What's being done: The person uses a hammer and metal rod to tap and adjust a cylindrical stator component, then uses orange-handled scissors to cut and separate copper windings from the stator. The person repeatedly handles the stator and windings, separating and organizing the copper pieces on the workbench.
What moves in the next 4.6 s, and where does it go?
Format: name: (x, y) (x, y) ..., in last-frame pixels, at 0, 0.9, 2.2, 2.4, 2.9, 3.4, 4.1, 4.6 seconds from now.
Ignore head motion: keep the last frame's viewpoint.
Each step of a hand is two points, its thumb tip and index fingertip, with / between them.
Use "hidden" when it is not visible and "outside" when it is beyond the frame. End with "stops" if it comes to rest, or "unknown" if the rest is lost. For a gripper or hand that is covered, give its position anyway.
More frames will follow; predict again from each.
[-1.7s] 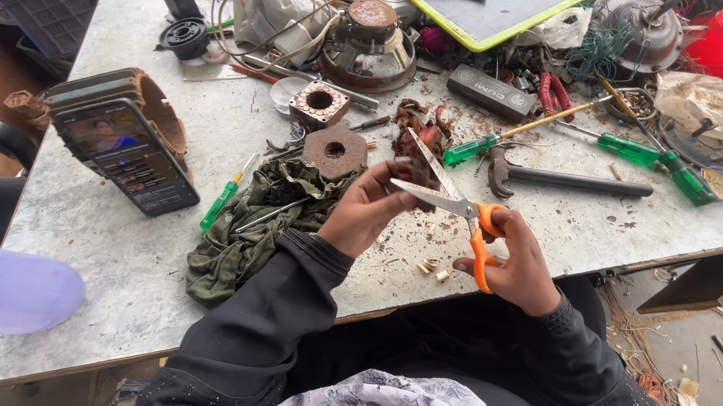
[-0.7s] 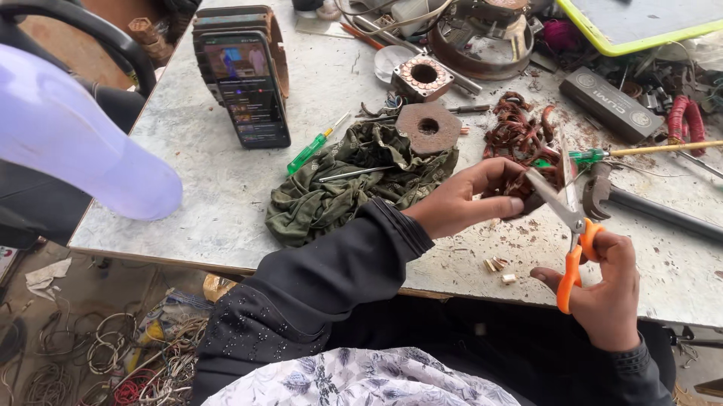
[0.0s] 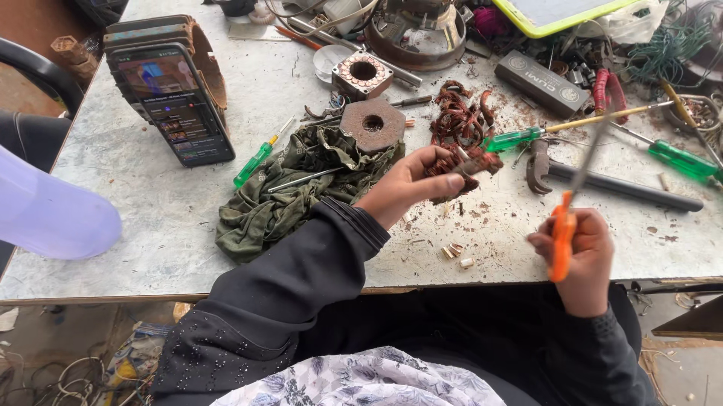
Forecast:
orange-handled scissors: (568, 203) (525, 202) (529, 202) (534, 188) stops
ring-shaped copper winding bundle: (463, 169) (448, 157) (436, 143) (467, 174) (491, 192) (494, 195) (474, 181) (476, 190)
left hand: (455, 180)/(460, 166) (437, 157)/(444, 143) (449, 179)/(429, 138) (465, 206)/(461, 164) (469, 209)/(484, 208) (473, 210)/(486, 209) (471, 210)/(466, 169) (479, 216)/(472, 190)
right hand: (529, 229)/(553, 214) (517, 234)/(541, 231) (548, 248)/(571, 215) (555, 242)/(572, 205) (522, 215)/(500, 189) (518, 205)/(511, 192) (512, 264)/(500, 238) (494, 208)/(498, 195)

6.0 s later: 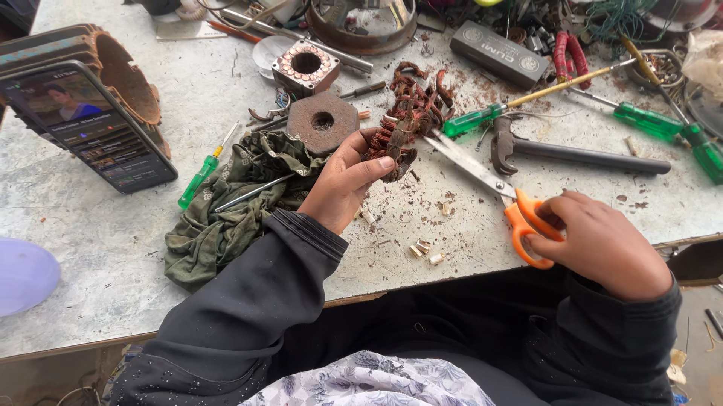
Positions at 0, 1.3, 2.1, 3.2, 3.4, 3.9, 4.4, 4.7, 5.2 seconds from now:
orange-handled scissors: (504, 189) (486, 180) (463, 186) (505, 175) (501, 179) (487, 186) (508, 190) (512, 184) (394, 199)
ring-shaped copper winding bundle: (395, 147) (407, 145) (404, 168) (397, 147) (385, 141) (363, 140) (371, 134) (377, 135) (384, 136)
left hand: (383, 160)/(389, 134) (406, 188)/(403, 140) (420, 200)/(412, 164) (381, 155)/(390, 134) (366, 142)/(382, 130) (356, 143)/(371, 127) (373, 160)/(366, 128) (378, 167)/(374, 135) (385, 167)/(380, 134)
right hand: (528, 238)/(555, 224) (476, 231)/(524, 184) (442, 242)/(484, 217) (468, 222)/(491, 204) (468, 228)/(507, 193) (473, 225)/(506, 199) (541, 230)/(554, 215) (543, 225)/(562, 184) (456, 124)/(451, 89)

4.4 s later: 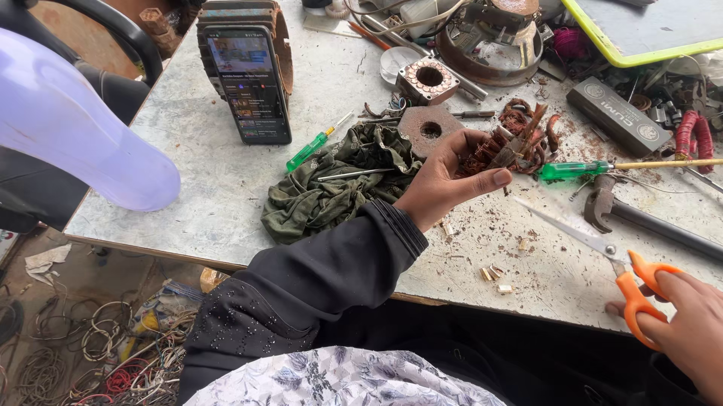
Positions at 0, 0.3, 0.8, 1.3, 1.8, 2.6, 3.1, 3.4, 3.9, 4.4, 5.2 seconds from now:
orange-handled scissors: (612, 250) (616, 246) (561, 211) stops
ring-shaped copper winding bundle: (503, 153) (509, 156) (517, 159) (513, 164) (507, 174) (506, 172) (507, 185) (505, 198) (512, 176) (537, 170) (522, 165)
left hand: (501, 177)/(495, 147) (505, 185)/(501, 155) (512, 186)/(508, 156) (510, 185)/(504, 167) (510, 187)/(508, 172) (514, 190)/(508, 169) (506, 195)/(515, 157) (500, 204)/(517, 177) (522, 210)/(493, 153) (511, 186)/(526, 173) (500, 154)/(507, 171)
right hand: (630, 304)/(649, 293) (633, 300)/(666, 264) (596, 167)/(598, 132) (535, 180)/(537, 146) (539, 182)/(532, 178) (525, 181)/(531, 155) (536, 193)/(540, 168) (535, 207)/(533, 182) (546, 171)/(544, 161) (567, 156)/(555, 148) (554, 154)/(557, 152)

